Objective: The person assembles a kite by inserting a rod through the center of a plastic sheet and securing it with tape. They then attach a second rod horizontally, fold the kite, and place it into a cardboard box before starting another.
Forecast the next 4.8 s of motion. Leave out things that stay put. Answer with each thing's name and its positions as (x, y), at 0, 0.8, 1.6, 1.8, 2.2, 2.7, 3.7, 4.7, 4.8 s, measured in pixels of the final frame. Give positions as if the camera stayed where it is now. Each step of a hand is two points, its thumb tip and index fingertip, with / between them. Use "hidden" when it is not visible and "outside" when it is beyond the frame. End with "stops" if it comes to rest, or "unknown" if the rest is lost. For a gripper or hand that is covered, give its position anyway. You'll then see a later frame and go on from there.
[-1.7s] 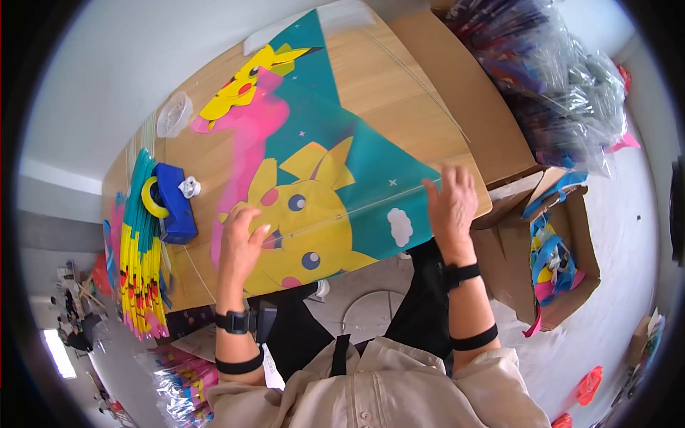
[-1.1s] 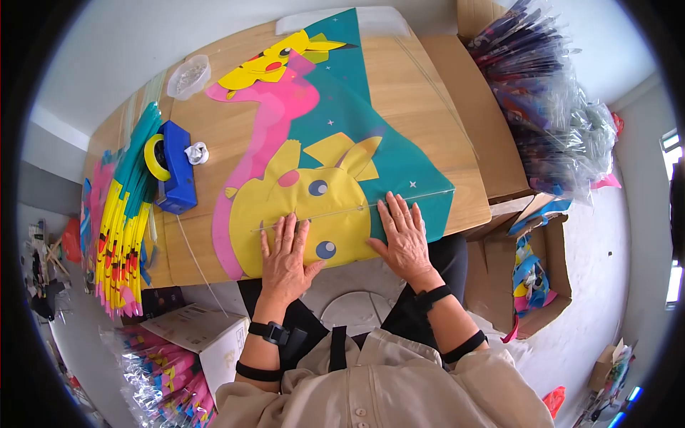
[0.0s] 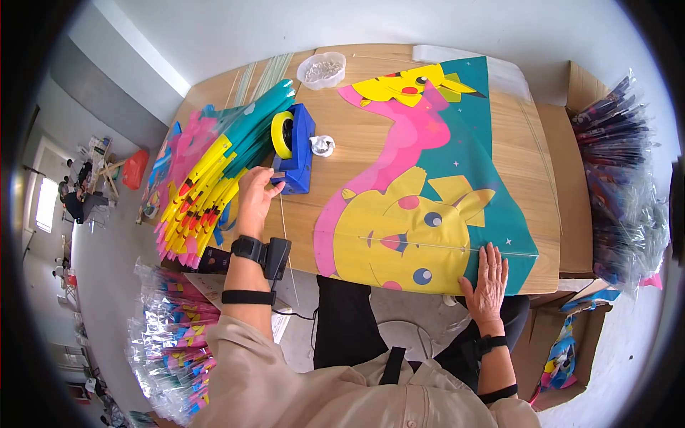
Pikachu kite sheet: (417, 225) (417, 225) (417, 225) (417, 225) (417, 225) (417, 225) (430, 233) (443, 204) (442, 203)
left hand: (273, 173)/(270, 174) (298, 199)/(297, 202) (459, 249)/(458, 247) (459, 249)/(458, 246) (458, 249)/(460, 246) (460, 274)/(470, 247) (443, 332)/(458, 300) (436, 221)/(439, 223) (442, 216)/(444, 221)

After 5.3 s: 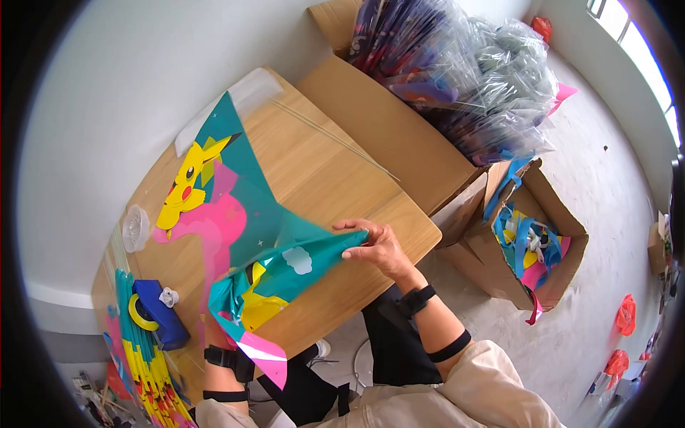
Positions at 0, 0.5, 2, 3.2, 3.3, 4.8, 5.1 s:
Pikachu kite sheet: (268, 267) (271, 267) (250, 289) (248, 291) (248, 290) (288, 265) (289, 266)
left hand: (224, 286)/(235, 276) (233, 286)/(239, 275) (129, 318)/(127, 318) (166, 351)/(167, 353) (167, 351)/(169, 354) (376, 221)/(376, 221) (374, 222)/(374, 223)
right hand: (343, 255)/(347, 244) (347, 259)/(356, 251) (361, 232)/(357, 231) (360, 235)/(356, 232) (360, 236)/(356, 232) (379, 233)/(370, 233) (377, 233)/(371, 235)

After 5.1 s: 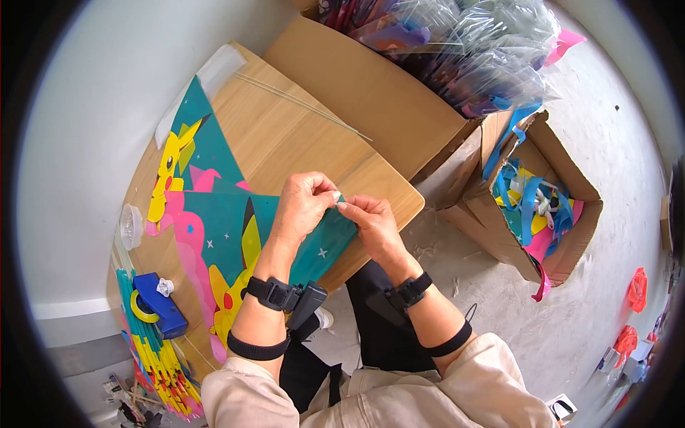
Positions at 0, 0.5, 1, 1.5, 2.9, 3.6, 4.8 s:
Pikachu kite sheet: (244, 251) (238, 249) (240, 247) (272, 247) (310, 293) (312, 299) (306, 303)
left hand: (335, 194)/(336, 195) (332, 190)/(329, 173) (327, 215)/(313, 213) (277, 255)/(265, 248) (395, 254)/(391, 248) (394, 253)/(388, 249) (383, 252)/(379, 237)
right hand: (340, 206)/(334, 208) (335, 209)/(333, 215) (335, 211)/(339, 217) (352, 207)/(365, 210) (397, 258)/(391, 253) (403, 231)/(403, 238) (403, 239)/(400, 251)

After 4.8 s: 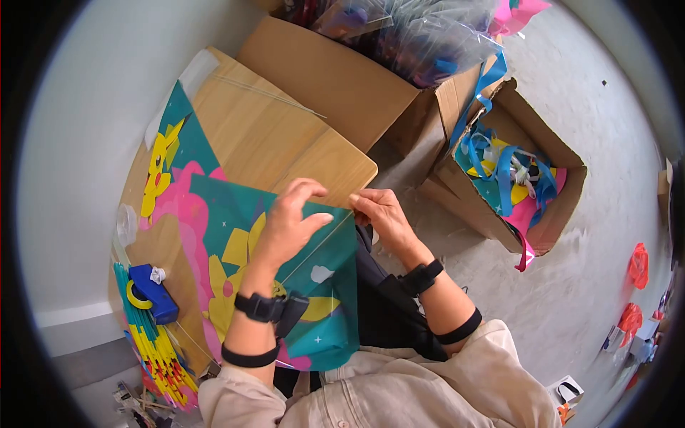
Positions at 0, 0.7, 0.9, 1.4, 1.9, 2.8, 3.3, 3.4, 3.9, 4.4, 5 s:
Pikachu kite sheet: (278, 276) (265, 284) (242, 260) (237, 246) (83, 282) (146, 329) (146, 329) (146, 329) (146, 329) hidden hidden
thin kite rod: (305, 260) (283, 285) hidden hidden hidden hidden hidden hidden hidden hidden hidden
left hand: (326, 211)/(321, 196) (282, 372)/(287, 370) (181, 326)/(187, 321) (235, 294)/(222, 273) (93, 325)/(89, 324) (122, 319)/(120, 317) (154, 272)/(156, 275) (152, 271)/(153, 275) (217, 204)/(213, 201) (203, 196)/(201, 201) (145, 215)/(144, 208)
right hand: (351, 201)/(351, 214) (355, 233)/(349, 230) (348, 228)/(350, 234) (332, 215)/(335, 226) (288, 237)/(292, 243) (250, 255)/(250, 258) (255, 256)/(257, 258) (254, 254)/(256, 256) (256, 255)/(257, 255) (225, 229)/(225, 209) (232, 226)/(219, 197)

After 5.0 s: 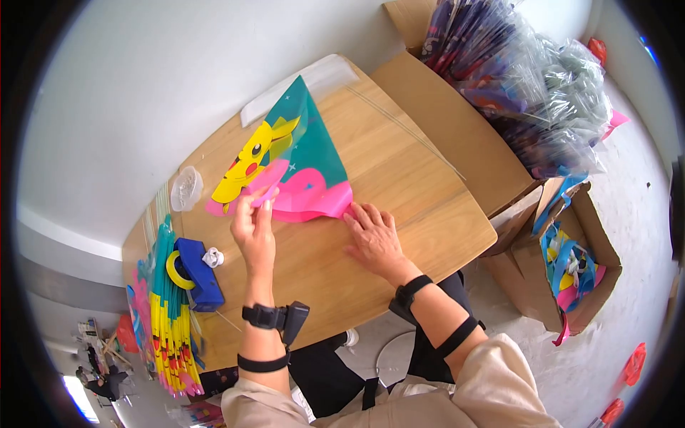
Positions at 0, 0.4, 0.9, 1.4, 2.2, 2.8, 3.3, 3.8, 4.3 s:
Pikachu kite sheet: (287, 160) (288, 163) (290, 164) (290, 163) (293, 171) (362, 241) (347, 268) (345, 265) (338, 262)
left hand: (267, 200)/(268, 192) (310, 206)/(306, 198) (346, 223)/(345, 221) (320, 206)/(314, 213) (323, 255)/(312, 262) (275, 265)/(274, 274) (337, 284)/(329, 269) (288, 219)/(282, 198) (401, 235)/(400, 204)
right hand: (350, 247)/(349, 214) (359, 227)/(359, 213) (364, 217)/(367, 212) (356, 232)/(356, 216) (344, 229)/(354, 214) (390, 339)/(392, 335) (383, 308)/(380, 301) (385, 344)/(386, 340) (382, 282)/(402, 243)

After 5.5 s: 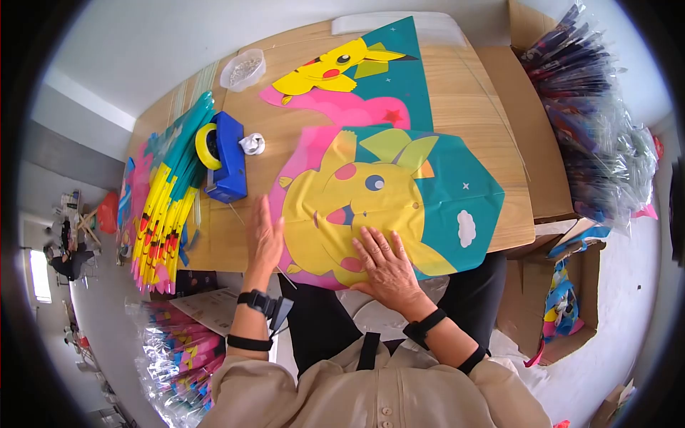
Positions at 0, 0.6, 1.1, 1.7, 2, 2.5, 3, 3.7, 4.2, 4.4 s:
thin kite rod: hidden hidden hidden (498, 100) (494, 97) (458, 119) (412, 192) (427, 212) (422, 211) (419, 209)
left hand: (284, 221)/(268, 194) (292, 245)/(277, 213) (331, 241)/(316, 207) (379, 229)/(373, 189) (380, 227)/(373, 188) (385, 228)/(377, 196) (362, 243)/(364, 241) (350, 231)/(356, 225) (369, 224)/(372, 217) (403, 216)/(406, 209)
right hand: (352, 289)/(358, 241) (351, 293)/(358, 247) (446, 227)/(472, 195) (520, 156)/(526, 152) (521, 157)/(522, 154) (467, 225)/(467, 226) (415, 269)/(418, 269) (462, 219)/(485, 199) (460, 218)/(485, 197) unknown

